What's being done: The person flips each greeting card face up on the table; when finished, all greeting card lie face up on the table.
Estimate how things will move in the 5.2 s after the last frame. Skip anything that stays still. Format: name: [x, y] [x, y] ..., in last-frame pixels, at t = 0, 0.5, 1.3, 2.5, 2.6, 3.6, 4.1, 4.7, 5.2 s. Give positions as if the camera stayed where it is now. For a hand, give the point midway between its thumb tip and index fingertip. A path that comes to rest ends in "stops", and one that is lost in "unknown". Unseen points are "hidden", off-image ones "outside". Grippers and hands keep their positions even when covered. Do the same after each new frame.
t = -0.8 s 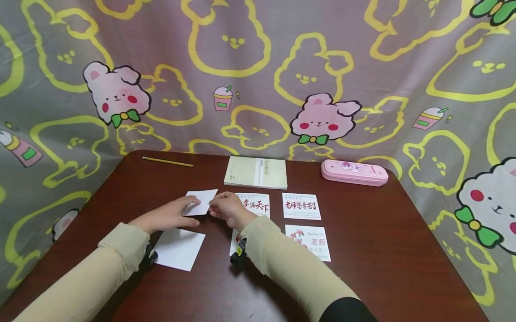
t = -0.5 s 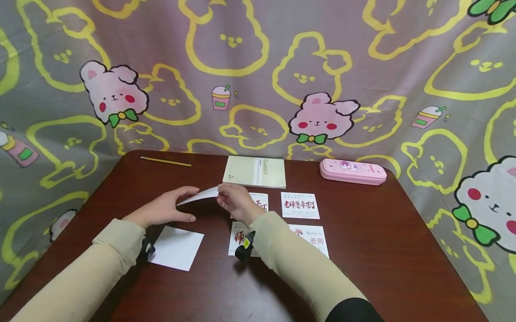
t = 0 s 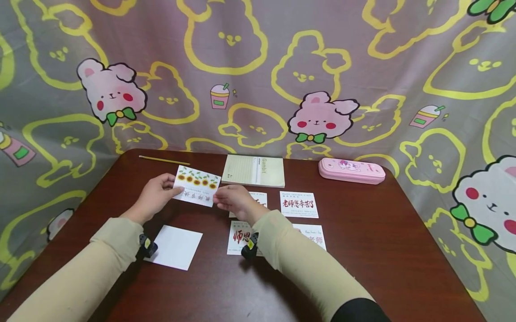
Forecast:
sunflower greeting card: [196, 185] [198, 175] [206, 200] [202, 198] [202, 198] [201, 201] [200, 200] [202, 197] [202, 197]
plum blossom greeting card: [174, 247] [174, 247] [174, 247] [174, 247] [174, 247] [174, 247] [174, 247] [183, 243] [189, 240]
left hand: [180, 187] [191, 183] [196, 197] [182, 189] [181, 190] [185, 194] [180, 197] [186, 248] [192, 244]
right hand: [214, 194] [215, 190] [217, 185] [220, 195] [219, 196] [214, 198] [213, 202] [210, 226] [205, 227]

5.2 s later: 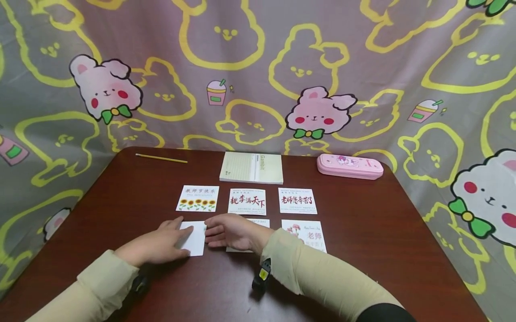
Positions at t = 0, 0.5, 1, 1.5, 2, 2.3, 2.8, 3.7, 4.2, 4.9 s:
plum blossom greeting card: [187, 238] [191, 236] [198, 222] [198, 212] [199, 211] [194, 223] [191, 223] [190, 209] [190, 221] [188, 231]
left hand: [191, 242] [194, 243] [189, 232] [176, 209] [173, 203] [183, 207] [182, 201] [170, 200] [172, 217] [171, 227]
right hand: [203, 225] [202, 226] [215, 214] [219, 213] [218, 208] [210, 212] [203, 215] [211, 215] [212, 216] [206, 227]

